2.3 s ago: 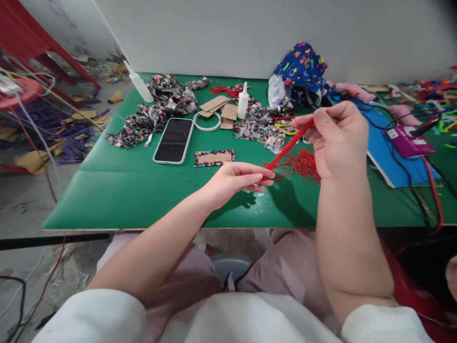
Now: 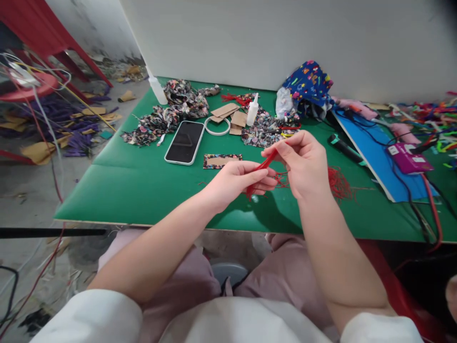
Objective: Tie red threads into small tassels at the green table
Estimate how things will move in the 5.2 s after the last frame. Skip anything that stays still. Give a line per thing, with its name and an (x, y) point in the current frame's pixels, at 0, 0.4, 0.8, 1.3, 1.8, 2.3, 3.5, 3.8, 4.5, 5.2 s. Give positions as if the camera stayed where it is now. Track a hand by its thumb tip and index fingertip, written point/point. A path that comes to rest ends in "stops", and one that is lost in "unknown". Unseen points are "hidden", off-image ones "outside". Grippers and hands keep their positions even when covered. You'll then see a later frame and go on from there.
bundle of red threads: (264, 166) (270, 164) (277, 161) (280, 161) (280, 164) (277, 171) (284, 166) (283, 166) (284, 156) (285, 156)
left hand: (271, 171)/(275, 175) (268, 175)/(273, 179) (269, 183)/(275, 181) (270, 187)/(274, 181) (276, 183)/(277, 159) (277, 176)/(272, 149) (275, 185)/(275, 150) (273, 178)/(272, 151) (256, 170)/(263, 148) (253, 170)/(263, 150)
right hand: (277, 141)/(283, 146) (291, 133)/(298, 139) (302, 129)/(308, 135) (305, 128)/(312, 135) (296, 134)/(302, 140) (295, 135)/(302, 140) (305, 130)/(311, 137) stops

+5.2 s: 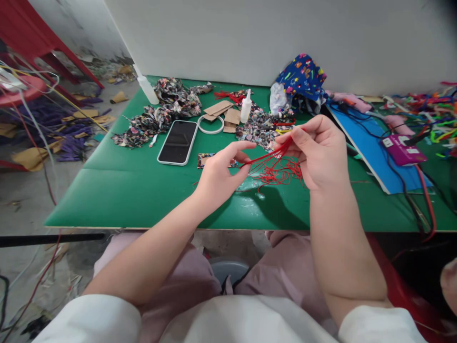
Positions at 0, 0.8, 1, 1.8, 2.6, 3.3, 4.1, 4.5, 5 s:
bundle of red threads: (277, 152) (275, 154) (273, 156) (274, 158) (288, 156) (274, 165) (267, 175) (258, 175) (261, 164)
left hand: (246, 167)/(255, 147) (257, 169)/(258, 162) (257, 169)/(259, 163) (245, 173)/(260, 170) (232, 176)/(246, 182) (254, 225)/(252, 192) (255, 166)/(263, 154) (261, 162)/(274, 160) (256, 163)/(261, 167)
right hand: (295, 126)/(300, 133) (295, 126)/(299, 134) (292, 126)/(295, 134) (292, 127)/(297, 134) (308, 121)/(314, 127) (277, 136)/(286, 141) (269, 171)/(275, 172) (257, 168)/(267, 169) (253, 177)/(255, 156)

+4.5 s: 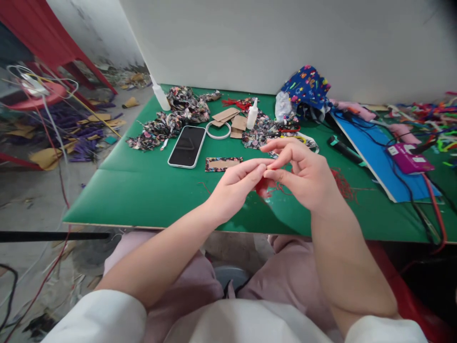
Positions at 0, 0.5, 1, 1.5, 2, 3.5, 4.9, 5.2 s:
bundle of red threads: (266, 179) (269, 169) (268, 167) (266, 170) (262, 168) (266, 166) (240, 164) (239, 166)
left hand: (269, 167)/(281, 165) (264, 168)/(268, 172) (263, 167)/(265, 171) (267, 168)/(268, 169) (265, 172)/(266, 174) (268, 172)/(269, 174) (245, 149)/(245, 147) (245, 150)/(246, 151)
right hand: (265, 173)/(274, 174) (261, 181)/(263, 162) (259, 172)/(265, 160) (263, 162)/(270, 160) (273, 145)/(277, 148) (269, 152)/(273, 153) (242, 164)/(238, 166) (240, 166)/(234, 168)

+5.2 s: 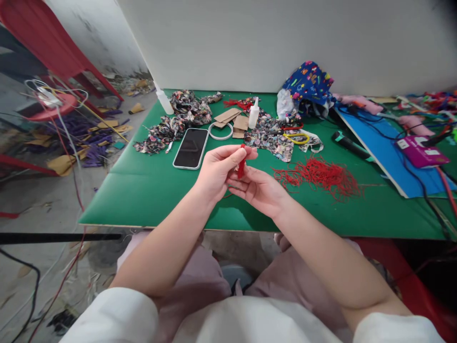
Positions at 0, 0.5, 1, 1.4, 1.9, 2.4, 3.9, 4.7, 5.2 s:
bundle of red threads: (241, 165) (244, 163) (247, 168) (245, 168) (248, 166) (250, 172) (246, 170) (241, 163) (242, 160)
left hand: (246, 149)/(248, 150) (249, 149)/(251, 150) (255, 157)/(256, 158) (250, 162)/(253, 161) (252, 159)/(255, 165) (256, 156)/(259, 164) (251, 158)/(250, 157) (244, 145)/(244, 148) (239, 143)/(239, 145)
right hand: (243, 165)/(237, 168) (251, 159)/(244, 157) (248, 166)/(241, 164) (265, 155)/(249, 167) (260, 159)/(257, 170) (255, 164)/(252, 176) (244, 167)/(240, 171) (237, 171)/(237, 180) (242, 176)/(248, 180)

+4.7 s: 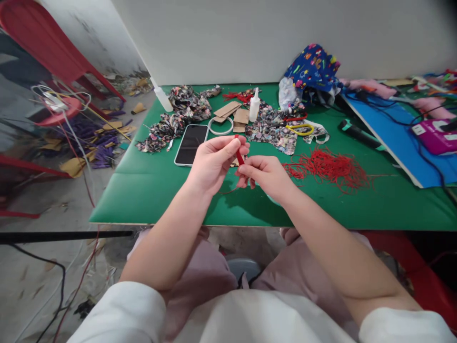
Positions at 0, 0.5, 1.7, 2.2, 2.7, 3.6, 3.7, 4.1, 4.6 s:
bundle of red threads: (241, 158) (242, 155) (247, 160) (249, 157) (247, 159) (263, 151) (267, 149) (274, 147) (272, 162)
left hand: (243, 139)/(242, 142) (237, 137)/(237, 139) (246, 157)/(247, 158) (252, 160)/(250, 162) (252, 157)/(249, 158) (249, 156)/(250, 156) (250, 156)/(252, 156) (263, 164)/(259, 162) (263, 158)/(276, 177)
right hand: (236, 166)/(237, 176) (242, 171)/(248, 175) (252, 157)/(249, 162) (266, 146)/(267, 146) (250, 159)/(248, 166) (250, 159)/(250, 158) (253, 156)/(252, 155) (262, 150)/(260, 151) (266, 170)/(263, 169)

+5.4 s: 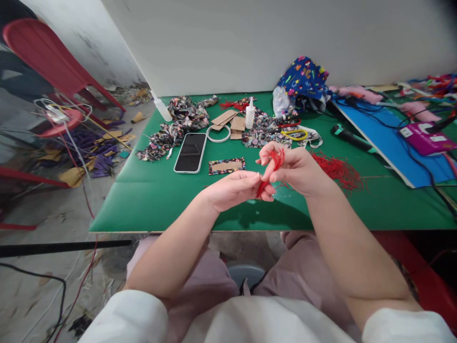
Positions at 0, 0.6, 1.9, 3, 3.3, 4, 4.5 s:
bundle of red threads: (270, 171) (267, 171) (269, 160) (229, 162) (238, 167) (244, 174) (244, 170)
left hand: (262, 176)/(266, 192) (265, 177)/(262, 195) (264, 172)/(270, 183) (228, 141)/(235, 149) (241, 150)/(248, 155) (246, 156)/(250, 159) (249, 163)/(250, 160)
right hand: (268, 178)/(264, 176) (266, 172)/(265, 173) (270, 161)/(267, 160) (241, 167)/(241, 168) (244, 165)/(239, 158) (241, 169)/(236, 171) (241, 170)/(237, 174)

